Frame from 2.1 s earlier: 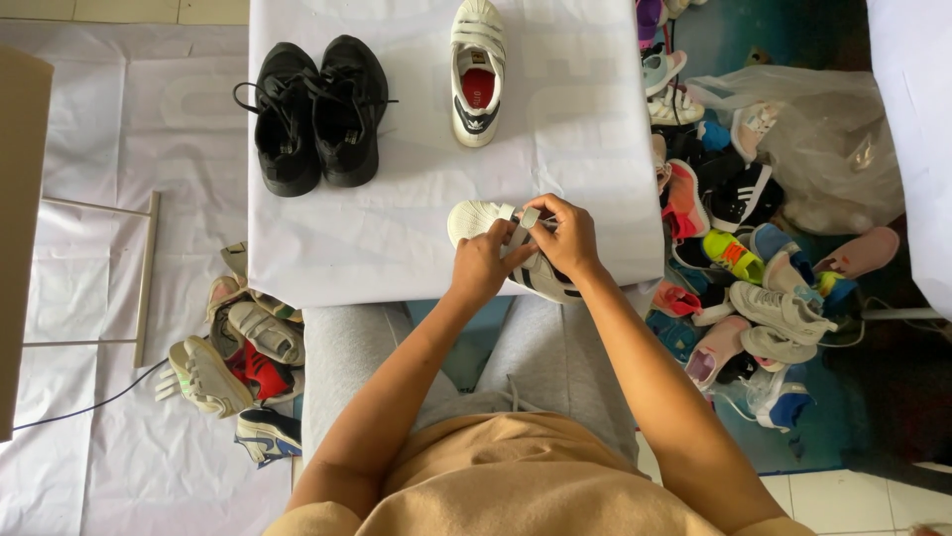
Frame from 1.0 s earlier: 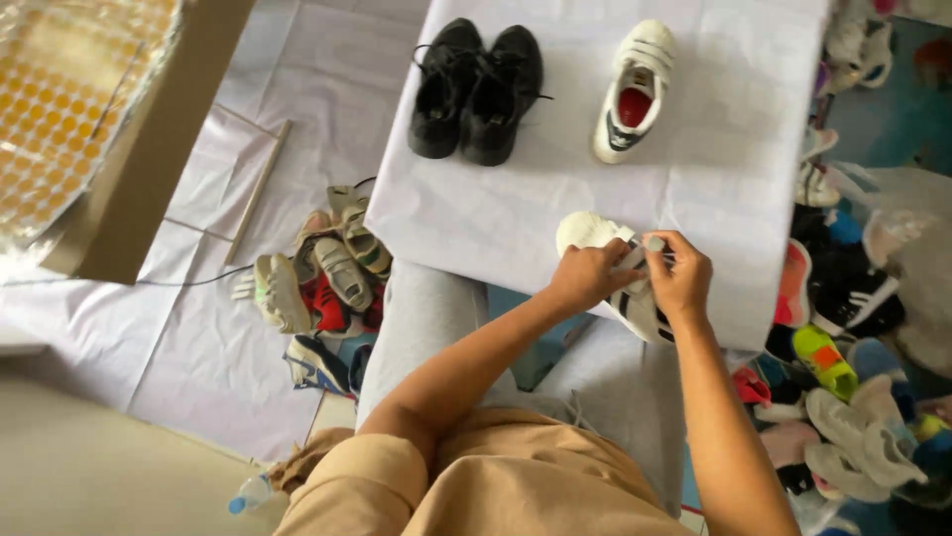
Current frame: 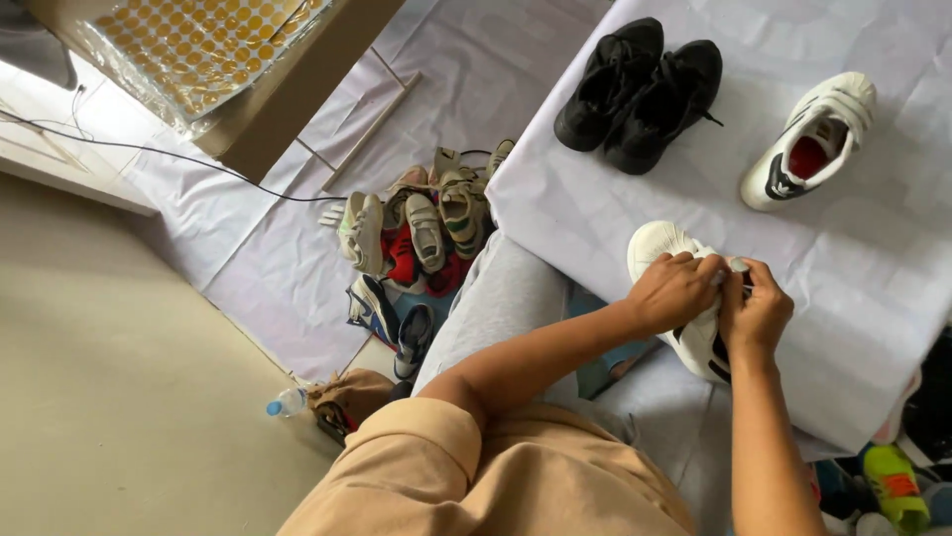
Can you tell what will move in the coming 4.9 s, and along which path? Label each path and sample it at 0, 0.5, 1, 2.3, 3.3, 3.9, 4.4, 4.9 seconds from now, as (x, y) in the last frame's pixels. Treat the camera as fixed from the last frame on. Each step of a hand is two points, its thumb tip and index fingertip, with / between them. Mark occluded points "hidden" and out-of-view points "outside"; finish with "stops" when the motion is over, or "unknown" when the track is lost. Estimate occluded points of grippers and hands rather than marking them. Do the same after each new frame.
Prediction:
left hand: (716, 284)/(709, 271) (704, 285)/(711, 256) (705, 283)/(719, 252) (688, 282)/(707, 258) (687, 281)/(699, 260) (694, 281)/(703, 262) (694, 281)/(704, 265) (694, 281)/(708, 251)
right hand: (736, 271)/(736, 263) (740, 255)/(730, 252) (740, 249)/(731, 244) (727, 259)/(720, 259) (725, 263)/(722, 259) (725, 258)/(723, 251) stops

